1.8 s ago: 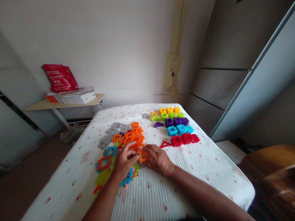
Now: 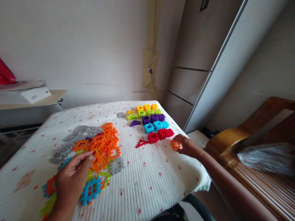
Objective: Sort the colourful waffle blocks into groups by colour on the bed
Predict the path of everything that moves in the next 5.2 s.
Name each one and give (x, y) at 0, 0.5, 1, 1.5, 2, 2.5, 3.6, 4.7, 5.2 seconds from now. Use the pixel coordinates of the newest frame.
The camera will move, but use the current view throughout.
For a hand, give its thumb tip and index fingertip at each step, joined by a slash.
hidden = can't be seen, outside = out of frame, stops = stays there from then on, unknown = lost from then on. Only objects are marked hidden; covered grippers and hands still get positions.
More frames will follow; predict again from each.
orange window-grid square block: hidden hidden hidden (99, 138) (105, 144) (127, 165) (174, 143) stops
left hand: (92, 157)/(91, 153) (91, 157)/(91, 153) (95, 140)/(89, 147) (100, 141)/(95, 144) (97, 144)/(99, 142) (123, 161)/(119, 147) (116, 155)/(115, 151) (110, 128)/(106, 126) (108, 132)/(107, 131)
right hand: (178, 149)/(172, 142) (176, 147)/(172, 144) (165, 152)/(161, 151) (151, 163)/(150, 167) (150, 162)/(150, 167) (134, 171)/(128, 157) (177, 147)/(171, 141) (138, 163)/(140, 167) (138, 162)/(141, 167)

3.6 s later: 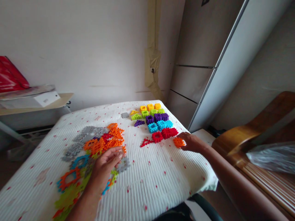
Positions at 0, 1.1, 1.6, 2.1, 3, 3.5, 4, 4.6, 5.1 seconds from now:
orange window-grid square block: (112, 126) (112, 126) (112, 127) (108, 127) (130, 163) (179, 141) stops
left hand: (122, 153)/(121, 150) (116, 128)/(112, 126) (113, 132)/(113, 131) (104, 130)/(104, 130) (127, 161)/(128, 160) (121, 157)/(120, 157) (120, 157)/(119, 156) (116, 157)/(117, 156) (87, 153)/(89, 151)
right hand: (182, 146)/(176, 140) (143, 162)/(146, 166) (143, 161)/(146, 165) (143, 161)/(146, 165) (133, 171)/(129, 155) (183, 146)/(176, 138) (183, 146)/(176, 139) (182, 146)/(176, 139) (185, 145)/(179, 136)

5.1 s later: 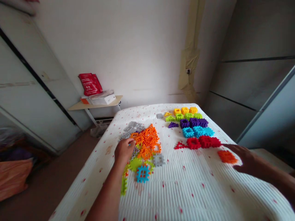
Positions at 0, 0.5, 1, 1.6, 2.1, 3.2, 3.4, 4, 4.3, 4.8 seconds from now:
orange window-grid square block: hidden (137, 139) (137, 137) (159, 148) (167, 153) (227, 155) stops
left hand: (134, 142)/(134, 141) (137, 143)/(137, 139) (135, 141)/(136, 135) (156, 151)/(155, 147) (161, 156)/(161, 152) (157, 153)/(159, 152) (147, 146)/(147, 145) (145, 135)/(145, 134) (145, 136)/(145, 137) (141, 132)/(141, 132)
right hand: (231, 161)/(221, 147) (196, 167)/(187, 158) (184, 166)/(183, 169) (170, 161)/(167, 145) (166, 160)/(164, 146) (232, 161)/(221, 152) (235, 162)/(222, 147) (186, 168)/(183, 171) (181, 165)/(183, 171) (181, 164)/(183, 170)

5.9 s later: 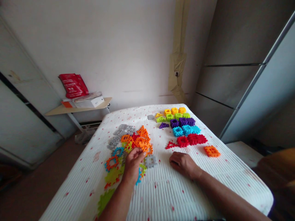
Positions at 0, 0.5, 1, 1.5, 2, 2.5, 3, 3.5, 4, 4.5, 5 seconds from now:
orange triangle block: (143, 146) (143, 146) (144, 146) (147, 150) (141, 145) (153, 151) (165, 162) (173, 158) stops
left hand: (146, 153)/(142, 153) (147, 154)/(140, 141) (146, 152)/(140, 147) (147, 152)/(141, 151) (138, 149)/(134, 151) (148, 153)/(146, 156) (160, 161)/(159, 166) (135, 151)/(136, 151) (143, 157)/(148, 152) (143, 154)/(145, 153) (144, 148)/(145, 148)
right hand: (172, 162)/(173, 166) (173, 162)/(173, 166) (174, 162)/(173, 165) (173, 161)/(173, 166) (172, 161)/(173, 166) (172, 162)/(169, 160) (171, 165)/(166, 157) (177, 160)/(175, 161) (177, 160)/(174, 159) (178, 160)/(176, 162) (167, 157)/(162, 147)

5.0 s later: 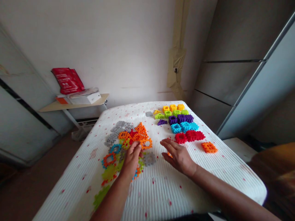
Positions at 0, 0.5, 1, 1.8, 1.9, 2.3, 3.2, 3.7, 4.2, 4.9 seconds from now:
orange open-frame square block: (146, 144) (154, 149) (194, 149) (198, 150) (198, 150) (197, 150) (198, 148) (198, 148) hidden hidden
orange open-frame square block: hidden hidden hidden hidden hidden hidden (135, 142) (156, 144) (190, 148) (195, 150)
left hand: (141, 145)/(143, 145) (151, 151)/(151, 150) (147, 148)/(146, 148) (141, 147)/(141, 147) (141, 148)/(141, 147) (134, 144)/(134, 144) (135, 141)/(136, 140) (152, 149)/(152, 149) (149, 147)/(149, 146) (129, 138)/(131, 136)
right hand: (164, 153)/(160, 144) (157, 151)/(153, 142) (200, 153)/(188, 146) (205, 153)/(195, 148) (204, 153)/(195, 148) (200, 152)/(196, 151) (191, 156)/(182, 153) (161, 154)/(158, 140) (196, 151)/(184, 144) (202, 151)/(192, 146)

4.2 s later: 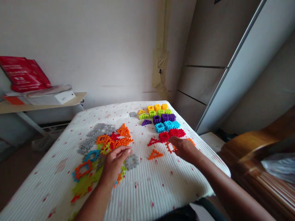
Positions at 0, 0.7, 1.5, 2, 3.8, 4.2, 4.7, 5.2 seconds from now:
orange triangle block: hidden hidden (112, 141) (123, 145) (151, 156) (148, 157) stops
red triangle block: (114, 136) (114, 136) (114, 136) (114, 136) (114, 136) (114, 136) (114, 136) (131, 143)
left hand: (131, 150)/(131, 149) (108, 142)/(112, 140) (116, 143)/(117, 139) (121, 144)/(122, 143) (121, 148)/(124, 146) (107, 136)/(111, 135) (112, 138)/(112, 138) (128, 144)/(128, 143)
right hand: (177, 149)/(167, 142) (183, 147)/(175, 143) (151, 158)/(153, 162) (146, 155)/(143, 148) (158, 157)/(154, 155) (157, 150)/(153, 147) (153, 158)/(151, 160) (151, 150)/(147, 147)

